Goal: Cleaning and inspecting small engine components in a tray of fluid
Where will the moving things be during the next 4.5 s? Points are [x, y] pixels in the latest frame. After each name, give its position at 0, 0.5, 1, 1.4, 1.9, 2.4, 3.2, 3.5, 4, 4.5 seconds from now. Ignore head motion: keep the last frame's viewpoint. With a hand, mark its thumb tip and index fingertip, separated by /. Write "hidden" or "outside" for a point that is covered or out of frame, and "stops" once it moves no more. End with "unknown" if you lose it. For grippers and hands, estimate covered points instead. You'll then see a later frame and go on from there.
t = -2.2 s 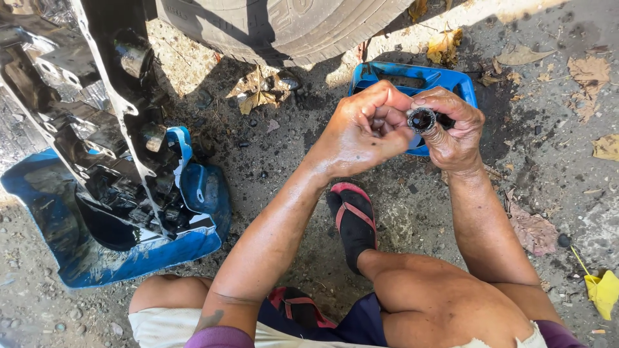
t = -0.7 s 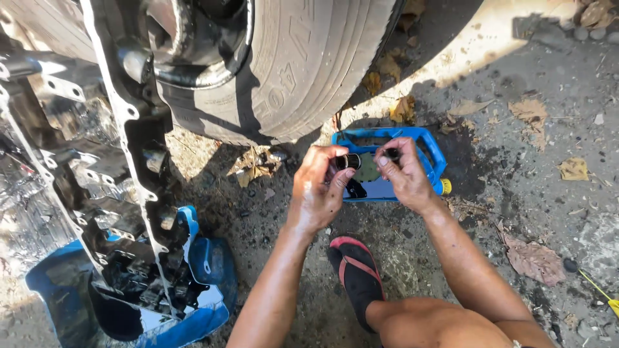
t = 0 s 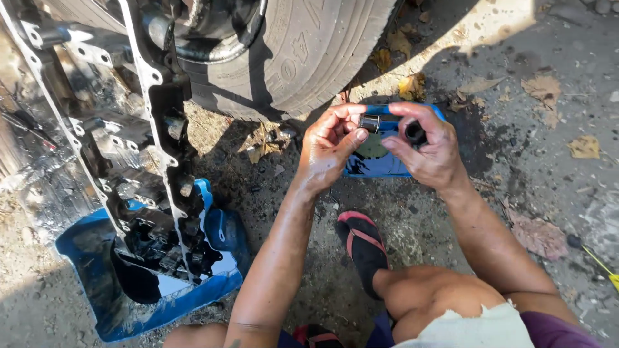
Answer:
small dark metal sleeve with shiny rims: [369, 123] [440, 130] hidden hidden hidden hidden hidden hidden hidden hidden
black tubular engine fitting: [415, 132] [467, 143] [401, 166] [389, 167] [379, 160] [384, 159] [387, 160] [390, 155] [378, 156] [388, 143]
green scouring pad: [371, 146] [368, 158] [365, 166] [368, 153] [361, 163] [379, 154] [374, 146] [387, 147] [367, 157] hidden
left hand: [368, 134]/[363, 111] [401, 137]/[388, 98] [382, 179]/[370, 158] [376, 147]/[365, 155] [363, 152]/[362, 165] [379, 158]/[378, 147] [369, 147]/[366, 144] [389, 150]/[385, 146] [371, 157]/[368, 157] [382, 154]/[382, 129]
right hand: [384, 140]/[392, 113] [437, 146]/[439, 124] [401, 170]/[400, 161] [380, 155]/[379, 156] [375, 165]/[371, 155] [379, 165]/[379, 156] [379, 164]/[384, 155] [382, 153]/[380, 151] [372, 151]/[373, 151] [377, 149]/[378, 148]

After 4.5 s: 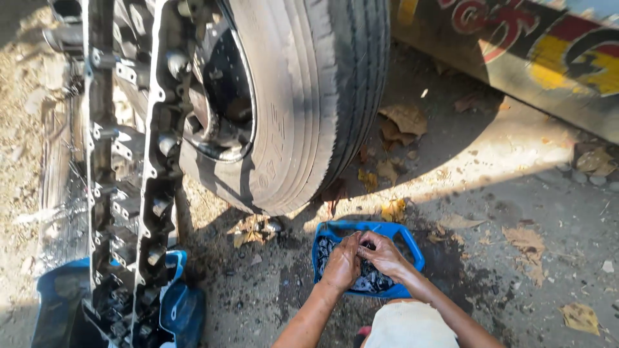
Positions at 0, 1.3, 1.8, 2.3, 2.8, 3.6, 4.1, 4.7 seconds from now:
small dark metal sleeve with shiny rims: hidden hidden hidden hidden [393, 251] hidden hidden [372, 270]
black tubular engine fitting: [367, 246] outside hidden hidden hidden hidden hidden hidden
green scouring pad: hidden [351, 285] [351, 285] [351, 285] [343, 260] [353, 259] [365, 270] [350, 266]
left hand: [355, 256]/[360, 231] outside outside outside [349, 277]/[349, 258] [359, 262]/[357, 257] [368, 277]/[372, 268] [356, 270]/[353, 263]

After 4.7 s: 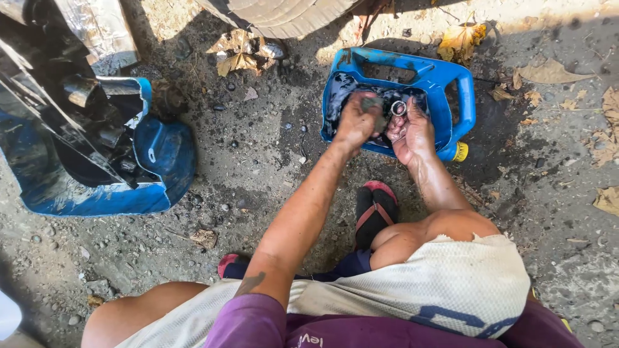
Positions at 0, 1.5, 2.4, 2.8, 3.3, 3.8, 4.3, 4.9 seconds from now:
small dark metal sleeve with shiny rims: [399, 108] [405, 115] [403, 111] [404, 110] [397, 104] [415, 87] [470, 105] [521, 99]
green scouring pad: [371, 105] [384, 117] stops
left hand: [376, 107]/[375, 97] [367, 64]/[368, 69] [392, 118]/[396, 110] [393, 120]/[400, 105] [390, 107]/[394, 97] [411, 97]/[405, 85] [464, 130]/[473, 127] [452, 160]/[467, 154]
right hand: [415, 96]/[402, 110] [417, 103]/[411, 116] [417, 104]/[408, 118] [424, 99]/[411, 111] [408, 100]/[407, 107] [430, 71]/[418, 90] [498, 99]/[483, 99] [609, 91]/[572, 89]

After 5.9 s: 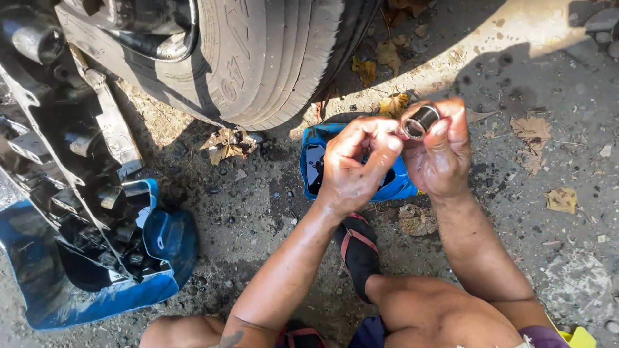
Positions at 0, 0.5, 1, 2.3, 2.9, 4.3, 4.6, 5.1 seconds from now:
small dark metal sleeve with shiny rims: [422, 121] [431, 134] [435, 138] [427, 139] [431, 133] [441, 133] [432, 126] [403, 132]
left hand: [397, 140]/[397, 131] [410, 138]/[412, 140] [416, 145]/[413, 145] [407, 143]/[407, 149] [408, 151]/[415, 156] [382, 116]/[383, 124] [422, 140]/[418, 113] [391, 133]/[399, 121]
right hand: [445, 124]/[426, 122] [451, 137]/[435, 136] [459, 140]/[445, 139] [437, 147]/[426, 139] [443, 142]/[428, 136] [464, 128]/[446, 131] [458, 122]/[441, 131] [405, 143]/[406, 139]

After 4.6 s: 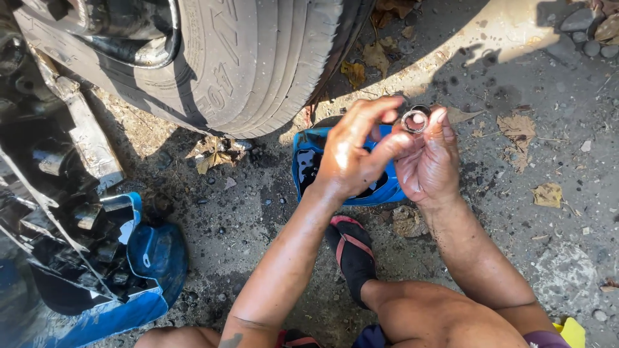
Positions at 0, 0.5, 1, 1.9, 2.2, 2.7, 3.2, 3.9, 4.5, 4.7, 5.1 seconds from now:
small dark metal sleeve with shiny rims: [416, 120] [387, 127] [379, 136] [376, 142] [377, 144] [382, 145] [369, 153] [350, 170] stops
green scouring pad: [355, 182] [355, 182] [355, 182] [355, 182] [355, 182] [355, 182] [339, 161] [333, 168] [342, 173] [340, 164] [330, 169]
left hand: [407, 134]/[401, 107] [375, 129]/[383, 117] [372, 145]/[371, 126] [371, 151]/[370, 134] [371, 153]/[370, 133] [355, 173]/[349, 154] [344, 165]/[334, 178] [329, 163]/[334, 169] [339, 171]/[340, 164] [338, 165]/[338, 160] [324, 161]/[326, 158]
right hand: [441, 114]/[425, 123] [390, 138]/[391, 134] [389, 146]/[394, 135] [389, 142]/[385, 136] [401, 138]/[392, 127] [379, 154]/[375, 135] [362, 158]/[365, 147] [348, 173]/[347, 163] [343, 174]/[342, 163] [344, 177]/[343, 164] [347, 174]/[349, 163]

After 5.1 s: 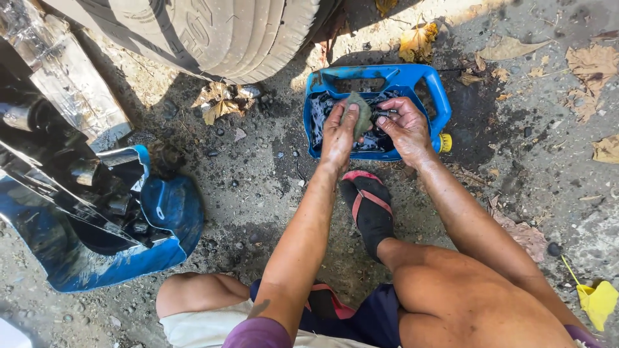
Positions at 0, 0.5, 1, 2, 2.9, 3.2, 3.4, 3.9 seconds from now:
small dark metal sleeve with shiny rims: [384, 115] hidden hidden [408, 105] [405, 103] [403, 95] [398, 92] [399, 100]
green scouring pad: [358, 114] [386, 110] [392, 108] [388, 104] [391, 99] [359, 104] [357, 113] hidden
left hand: [353, 103]/[356, 99] [384, 112]/[388, 101] [393, 111]/[397, 96] [395, 117]/[398, 95] [392, 106]/[385, 83] [362, 104]/[357, 88] [368, 114]/[360, 102] [406, 117]/[394, 85]
right hand: [380, 118]/[383, 105] [387, 113]/[389, 115] [405, 100]/[403, 106] [422, 95]/[399, 88] [421, 90]/[397, 85] [417, 91]/[401, 79] [403, 100]/[400, 79] [396, 111]/[402, 88]

